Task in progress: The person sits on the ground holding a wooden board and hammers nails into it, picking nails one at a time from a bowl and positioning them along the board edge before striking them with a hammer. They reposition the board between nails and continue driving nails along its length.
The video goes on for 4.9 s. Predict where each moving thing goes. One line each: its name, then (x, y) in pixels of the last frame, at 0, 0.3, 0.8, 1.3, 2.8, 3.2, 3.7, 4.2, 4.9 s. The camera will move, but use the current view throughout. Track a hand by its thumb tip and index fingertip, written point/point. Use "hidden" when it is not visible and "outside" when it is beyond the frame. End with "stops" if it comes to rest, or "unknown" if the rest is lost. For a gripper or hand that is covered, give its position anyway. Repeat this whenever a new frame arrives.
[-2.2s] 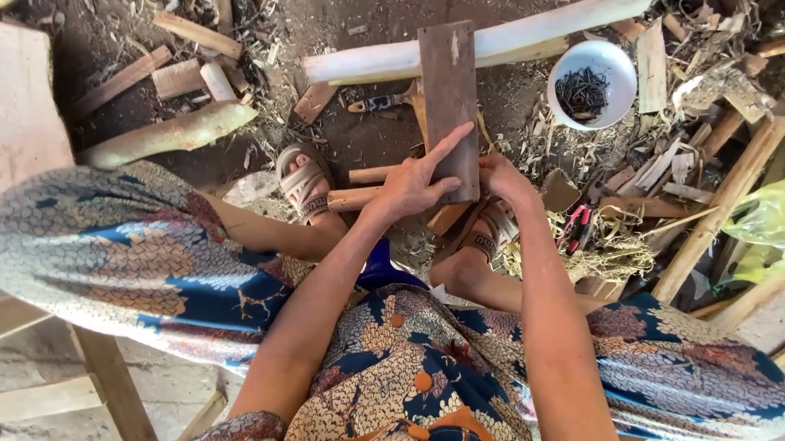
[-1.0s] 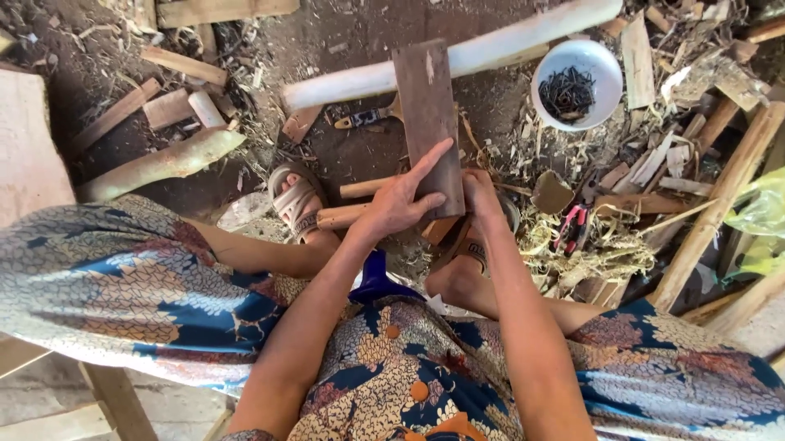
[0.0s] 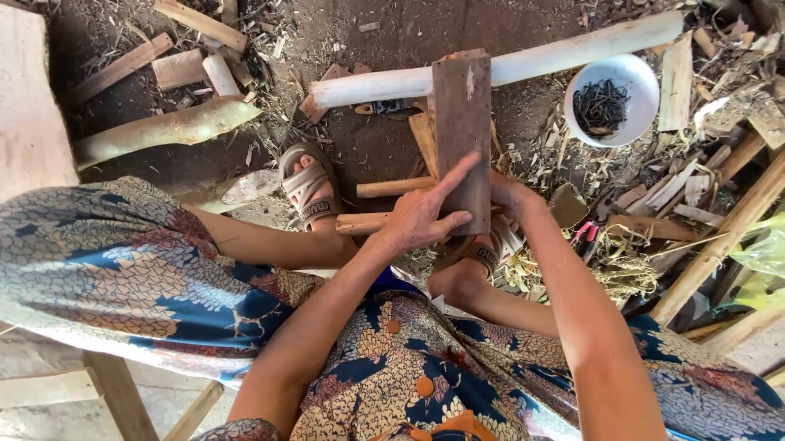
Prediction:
wooden frame with dark top board: (462, 142) (463, 142) (498, 111) (492, 98) (483, 99) (480, 94) (473, 74) (457, 77) (461, 93)
weathered pale wood plank: (426, 141) (434, 134) (444, 112) (440, 117) hidden (563, 191) stops
short brown wood slat: (456, 230) (456, 230) (456, 230) (456, 230) (456, 230) (456, 230) (480, 232) (556, 148) (531, 154)
left hand: (468, 220)/(467, 149) (470, 219)/(474, 152) (479, 190)/(501, 127) (474, 179)/(489, 115) (477, 172)/(449, 124) (476, 171)/(438, 171) (462, 143)/(435, 155) (446, 156)/(420, 168) (456, 175)/(432, 180)
right hand: (468, 171)/(463, 186) (477, 179)/(467, 174) (486, 141)/(480, 147) (465, 138)/(458, 148) (505, 138)/(491, 139) (571, 201)/(574, 186) (485, 220)/(472, 210) (492, 145)/(490, 137) (470, 172)/(456, 154)

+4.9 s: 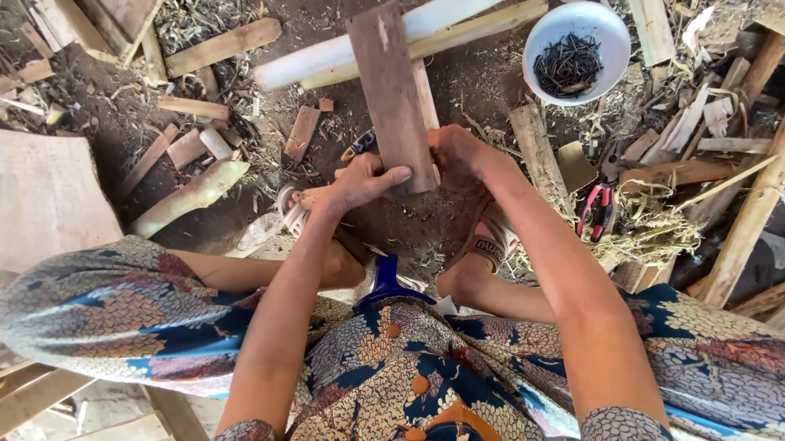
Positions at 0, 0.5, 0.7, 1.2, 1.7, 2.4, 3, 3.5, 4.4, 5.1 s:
wooden frame with dark top board: (392, 98) (398, 99) (395, 100) (394, 98) (386, 94) (377, 90) (398, 98) (410, 99) (418, 94) (421, 74)
short brown wood slat: (439, 137) (439, 144) (452, 131) hidden hidden (432, 145) hidden hidden (446, 102) (446, 102)
left hand: (406, 175)/(396, 185) (409, 177)/(397, 187) (407, 176)/(398, 185) (407, 176)/(404, 180) (399, 171)/(397, 176) (390, 161)/(388, 174) (407, 173)/(400, 170) (414, 173)/(396, 176) (422, 173)/(420, 166) (419, 167)/(418, 169)
right hand: (437, 168)/(416, 155) (449, 152)/(424, 145) (451, 134)/(440, 132) (425, 145)/(410, 139) (424, 142)/(408, 134) (442, 137)/(430, 133) (430, 149)/(418, 147) (470, 131)/(464, 134) outside (215, 66)/(191, 46)

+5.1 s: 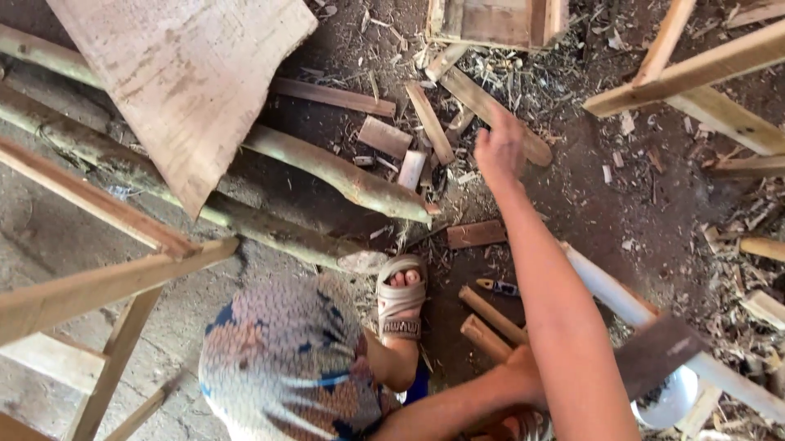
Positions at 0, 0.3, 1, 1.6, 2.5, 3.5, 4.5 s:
wooden frame with dark top board: (638, 365) (644, 366) (635, 364) (628, 363) (632, 356) (628, 361) (622, 359)
short light wood piece: (446, 59) (455, 63) (526, 158) outside (573, 385) (566, 400) (561, 398)
left hand: (575, 417)/(546, 387) (564, 407)/(542, 382) (589, 426)/(560, 391) (581, 409)/(548, 380) (586, 409)/(565, 387) (579, 418)/(555, 388) (575, 417)/(561, 390)
right hand: (482, 132)/(490, 104) (426, 84)/(436, 59) (560, 194)/(554, 169) outside (605, 390)/(591, 372) (590, 393)/(574, 379) (592, 391)/(579, 372)

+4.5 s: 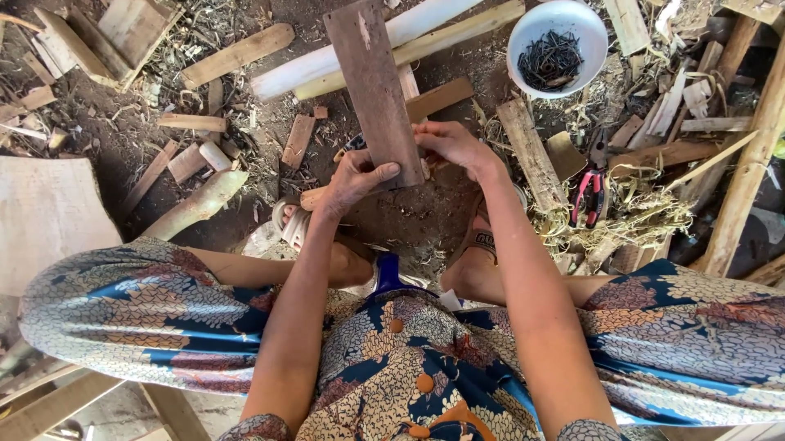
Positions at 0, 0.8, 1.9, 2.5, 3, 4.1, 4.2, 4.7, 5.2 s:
small dark nail: hidden hidden hidden hidden hidden hidden hidden (432, 171) (446, 159)
left hand: (395, 170)/(397, 163) (399, 168)/(400, 163) (407, 170)/(404, 129) (411, 175)/(399, 135) (410, 175)/(401, 129) (411, 172)/(402, 129) (409, 168)/(399, 126) (418, 168)/(407, 138) (406, 158)/(410, 144)
right hand: (415, 136)/(407, 135) (397, 174)/(411, 128) (407, 165)/(424, 115) (408, 172)/(412, 127) (586, 38)/(586, 36) (551, 8)/outside (532, 19)/(524, 16) (439, 159)/(441, 160) (452, 158)/(450, 149)

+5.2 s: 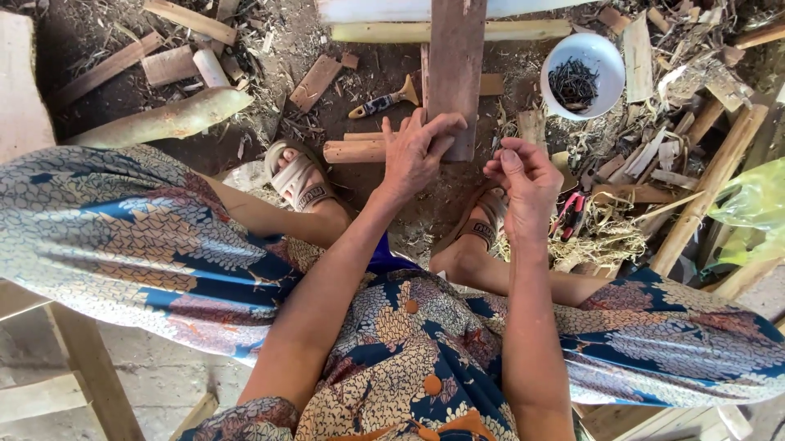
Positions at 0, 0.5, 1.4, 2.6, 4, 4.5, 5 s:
wooden frame with dark top board: (455, 66) (452, 70) (451, 74) (446, 82) outside outside outside
small dark nail: (498, 149) (466, 152) (493, 135) hidden hidden hidden hidden
left hand: (451, 138)/(461, 125) (442, 140)/(457, 129) (445, 135)/(456, 130) (439, 144)/(443, 145) (474, 6)/(462, 31) (482, 10)/(471, 27) (474, 5)/(462, 24)
right hand: (506, 150)/(503, 141) (472, 154)/(467, 150) (511, 139)/(503, 136) (463, 142)/(444, 128) (482, 44)/(459, 37) (602, 34)/(610, 38) (517, 6)/(516, 6)

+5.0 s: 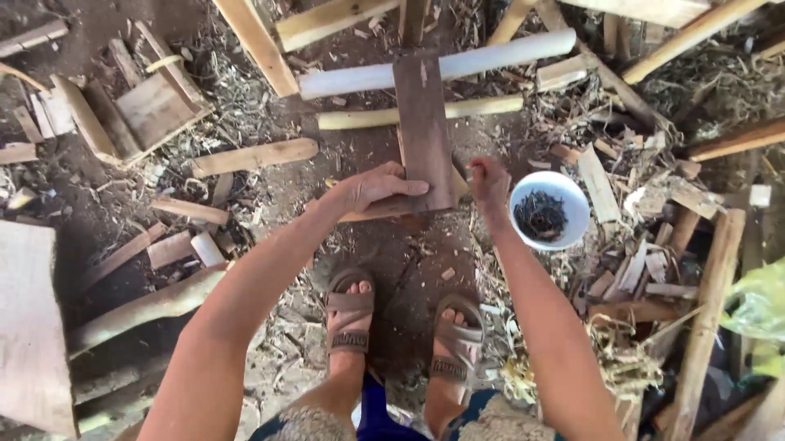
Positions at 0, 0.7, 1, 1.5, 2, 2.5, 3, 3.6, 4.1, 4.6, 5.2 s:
small dark nail: hidden hidden hidden (471, 188) (460, 192) (456, 191) (445, 196) (447, 196) (443, 194) stops
left hand: (424, 184)/(420, 193) (428, 183)/(429, 192) (431, 184)/(430, 191) (433, 186)/(432, 191) (433, 184)/(433, 189) (433, 186)/(428, 185) (433, 183)/(432, 180) (435, 183)/(423, 155) (436, 184)/(422, 150) (441, 205)/(440, 189) (442, 203)/(436, 197)
right hand: (472, 159)/(471, 158) (483, 162)/(471, 154) (482, 184)/(484, 167) (478, 184)/(479, 180) (460, 191)/(464, 189) (454, 188)/(460, 188) (444, 194)/(449, 191) (447, 192)/(454, 194) (442, 190)/(449, 190) (441, 190)/(449, 190) (446, 199)/(451, 194)

